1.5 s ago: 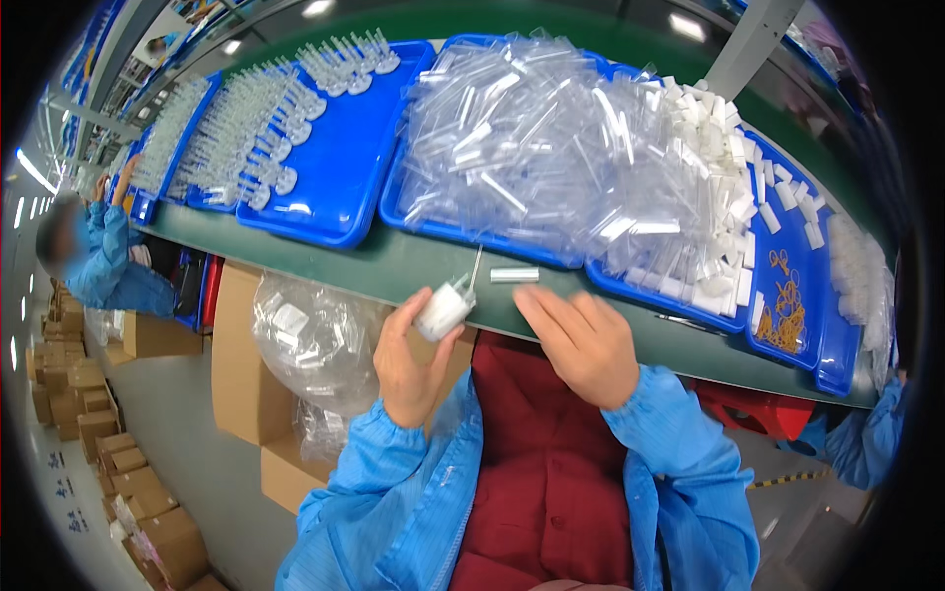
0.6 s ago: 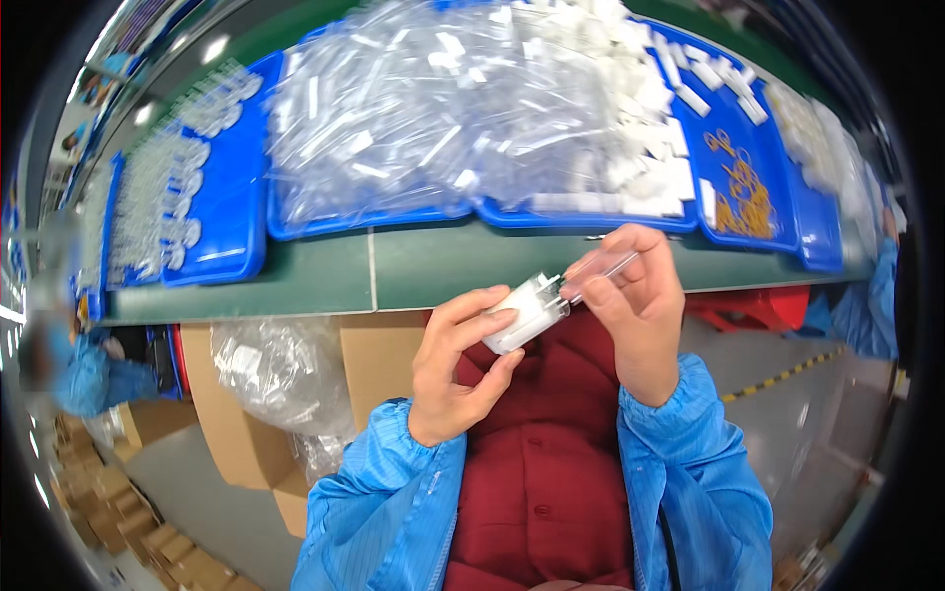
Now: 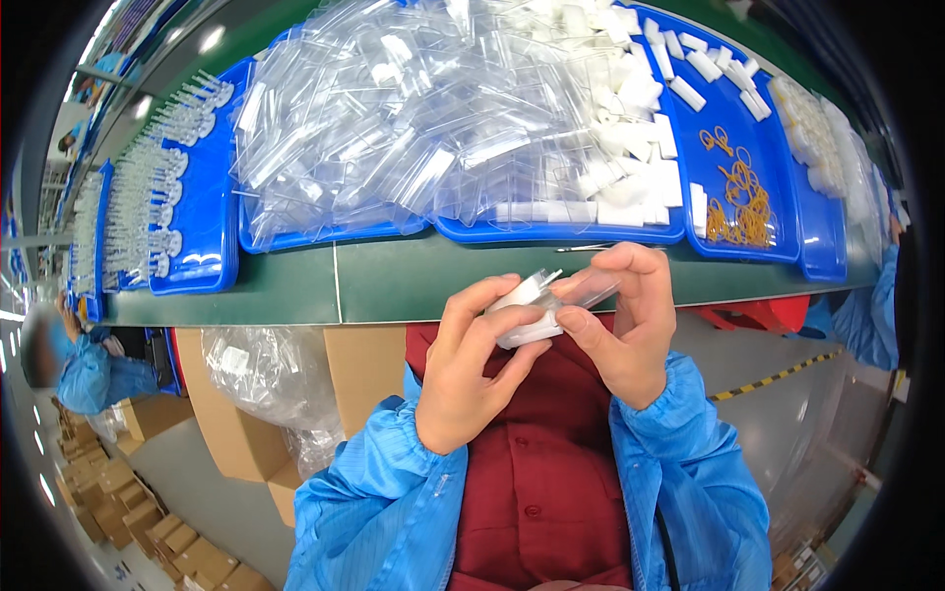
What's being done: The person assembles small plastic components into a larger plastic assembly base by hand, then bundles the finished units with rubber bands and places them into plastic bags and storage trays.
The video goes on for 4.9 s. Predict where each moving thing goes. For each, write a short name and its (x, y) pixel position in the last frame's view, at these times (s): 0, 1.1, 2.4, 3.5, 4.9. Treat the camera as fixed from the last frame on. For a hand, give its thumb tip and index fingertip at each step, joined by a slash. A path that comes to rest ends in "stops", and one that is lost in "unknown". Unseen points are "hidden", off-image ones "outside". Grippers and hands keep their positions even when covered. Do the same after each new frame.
white cylindrical plastic assembly: (524, 309) (549, 306) (542, 304) (567, 302) (554, 384)
clear plastic sleeve: (582, 291) (607, 313) (590, 309) (599, 310) hidden
left hand: (540, 345)/(535, 309) (561, 330)/(550, 303) (540, 327)/(540, 305) (553, 339)/(565, 292) (566, 379)/(588, 357)
right hand: (554, 316)/(593, 255) (583, 310)/(623, 288) (590, 310)/(598, 286) (602, 306)/(613, 282) (543, 405)/(540, 336)

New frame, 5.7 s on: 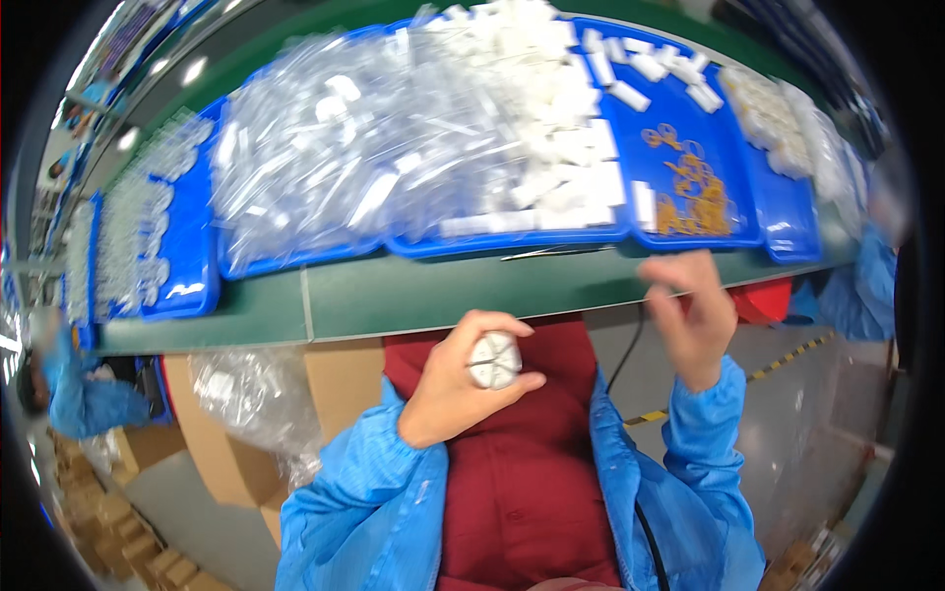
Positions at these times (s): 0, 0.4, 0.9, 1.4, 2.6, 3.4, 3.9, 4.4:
white cylindrical plastic assembly: (495, 359) (505, 340) (479, 320) (479, 285) (475, 333) (530, 351) (523, 332) (527, 351)
yellow rubber band: hidden hidden hidden hidden (521, 347) (514, 353) (519, 324) (527, 351)
left hand: (537, 381)/(521, 333) (551, 354)/(533, 332) (524, 320)/(502, 305) (525, 299)/(503, 289) (528, 358)/(504, 339) (528, 336)/(486, 229) (527, 384)/(499, 287) (524, 404)/(510, 301)
right hand: (644, 294)/(652, 264) (688, 210)/(690, 199) (691, 192)/(694, 191) (715, 174)/(718, 172) (572, 381)/(567, 321) (518, 384)/(516, 324) (531, 389)/(541, 307) (564, 385)/(559, 279)

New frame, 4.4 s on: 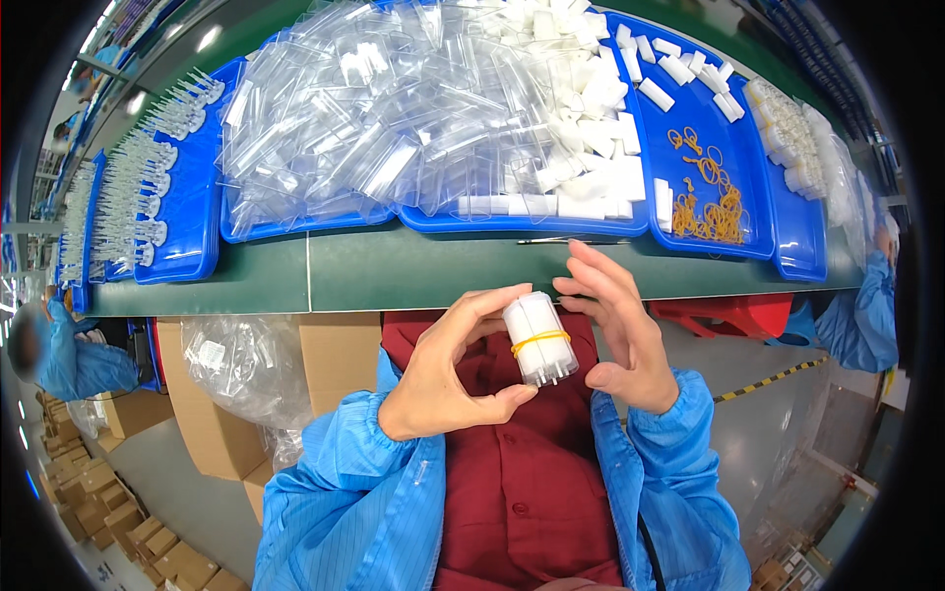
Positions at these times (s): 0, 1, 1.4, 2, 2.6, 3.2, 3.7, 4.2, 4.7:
white cylindrical plastic assembly: (539, 338) (541, 327) (545, 335) (543, 351) (536, 365) (803, 201) hidden hidden hidden
yellow rubber band: (539, 338) (535, 316) (542, 341) (542, 355) (536, 369) (802, 202) hidden hidden hidden
left hand: (530, 393)/(527, 285) (542, 365)/(514, 282) (537, 377)/(518, 333) (543, 397)/(514, 335) (543, 409)/(528, 321) (507, 365)/(508, 332) (312, 444)/(296, 442) (339, 425)/(292, 428) (345, 437)/(334, 429)
right hand: (575, 377)/(579, 267) (549, 364)/(562, 278) (569, 346)/(557, 284) (567, 354)/(545, 291) (558, 357)/(532, 302) (807, 206)/(824, 192) unknown

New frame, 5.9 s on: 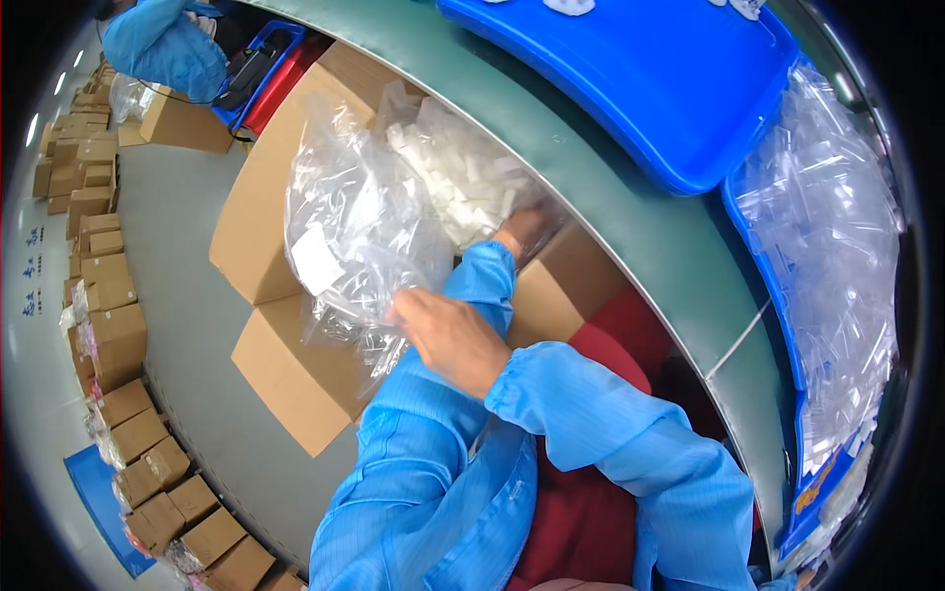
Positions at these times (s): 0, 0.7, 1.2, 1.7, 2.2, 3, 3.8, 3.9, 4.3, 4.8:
large clear bag of transparent parts: (362, 229) (413, 219) stops
round plastic base with pins: hidden hidden hidden hidden hidden (812, 324) (758, 510) stops
white plastic wedge piece: hidden hidden hidden hidden hidden (848, 421) (773, 510) (766, 513) stops
left hand: (556, 194)/(571, 187) (562, 241)/(566, 226) (563, 222)/(561, 215) (549, 295)/(544, 270) (576, 5)/outside (767, 364)/(806, 357) (740, 518)/(762, 511) stops
right hand: (412, 320)/(403, 309) (524, 305)/(518, 287) (572, 379)/(566, 361) (624, 413)/(622, 399) (708, 516)/(717, 508) (847, 431)/(853, 426) (784, 507)/(790, 497) (775, 512)/(785, 505) (853, 468)/(857, 462) (838, 469)/(847, 456)

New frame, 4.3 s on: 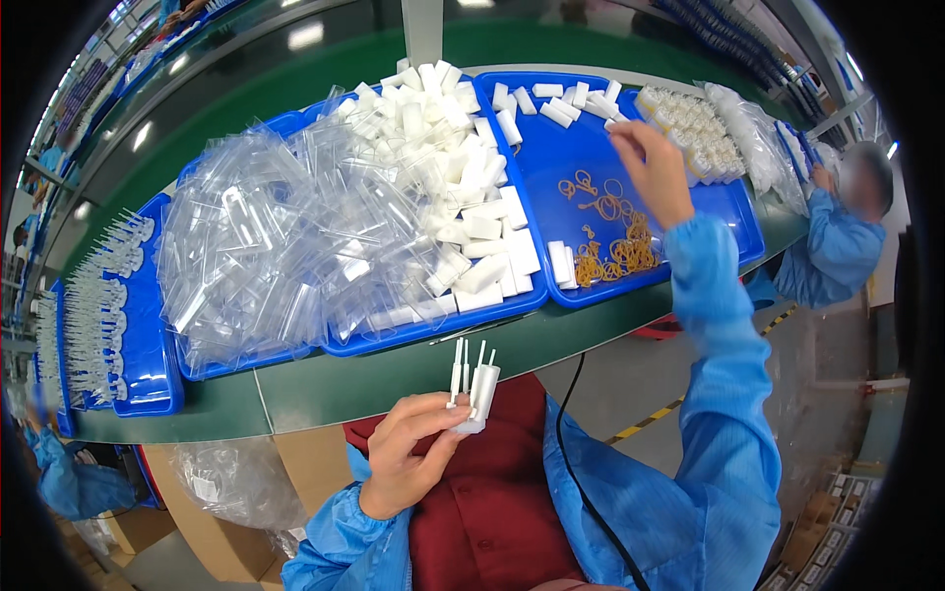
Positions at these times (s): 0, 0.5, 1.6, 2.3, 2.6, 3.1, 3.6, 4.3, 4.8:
round plastic base with pins: (468, 406) (466, 402) (464, 427) (463, 410) (474, 424) (470, 430) (466, 427) (457, 405) (459, 402)
white plastic wedge piece: (484, 392) (481, 386) (481, 415) (466, 388) (474, 401) (467, 407) (454, 398) (438, 386) (440, 383)
white plastic wedge piece: (614, 126) (620, 151) (469, 408) (480, 393) (493, 408) (485, 414) (470, 401) (452, 384) (461, 382)
white plastic wedge piece: hidden hidden (588, 149) (621, 153) (471, 335) (460, 372) (445, 436) (456, 397) (451, 403)
white plastic wedge piece: (558, 262) (558, 262) (558, 262) (558, 262) (558, 262) (558, 262) (558, 262) (572, 253) (541, 291)
left hand: (463, 428)/(463, 407) (460, 424)/(464, 399) (458, 444)/(450, 432) (459, 427)/(459, 402) (462, 446)/(475, 427) (460, 450)/(472, 432) (463, 437)/(446, 419) (453, 425)/(459, 420) (458, 430)/(474, 421)
right hand: (617, 140)/(615, 130) (626, 162)/(613, 144) (500, 388)/(484, 372) (629, 159)/(622, 135) (523, 298)/(505, 275) (510, 336)/(502, 316) (479, 419)/(477, 403) (569, 261)/(567, 242) (545, 279)/(547, 229)

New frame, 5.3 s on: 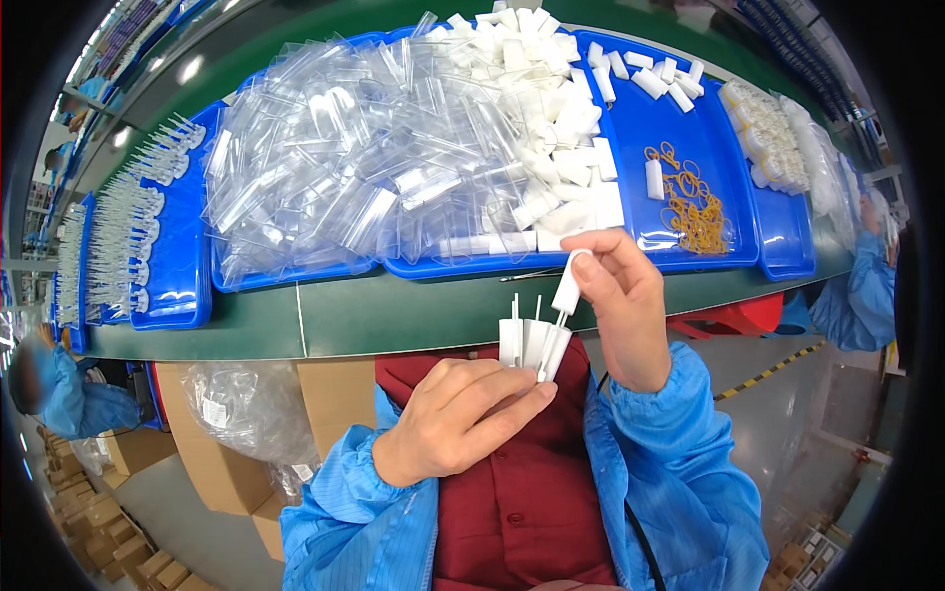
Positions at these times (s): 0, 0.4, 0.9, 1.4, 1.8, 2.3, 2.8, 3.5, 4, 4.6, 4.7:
round plastic base with pins: (529, 362) (522, 356) (534, 375) (529, 359) (512, 347) (535, 358) (533, 353) (509, 350) (516, 357) (521, 370) (523, 375)
white plastic wedge piece: (511, 341) (503, 335) (524, 343) (514, 333) (495, 327) (516, 336) (516, 333) hidden hidden hidden hidden
white plastic wedge piece: (534, 343) (526, 335) (524, 331) (521, 328) (519, 325) (539, 338) (539, 334) hidden hidden hidden hidden
white plastic wedge piece: (571, 282) (551, 331) (558, 364) (553, 351) (534, 335) (556, 349) (562, 351) hidden hidden hidden hidden
white plastic wedge piece: (654, 179) (654, 179) (654, 179) (654, 179) (653, 177) (692, 193) (577, 305) (517, 370) hidden hidden hidden
left hand: (515, 405)/(546, 387) (512, 402)/(540, 379) (526, 394)/(533, 376) (515, 387)/(527, 370) (502, 383)/(523, 362) (512, 397)/(536, 371) (512, 396)/(541, 378) (520, 389)/(491, 319) (515, 378)/(504, 323) (516, 390)/(502, 365) (515, 393)/(508, 376)
right hand: (579, 256)/(569, 235) (555, 301)/(559, 283) (537, 349)/(551, 321) (539, 355)/(547, 335) (667, 170)/(678, 149) (704, 180)/(701, 156) (581, 291)/(580, 261) (532, 371)/(543, 354) (540, 377)/(535, 313) (535, 389)/(536, 338) (539, 391)/(545, 338)

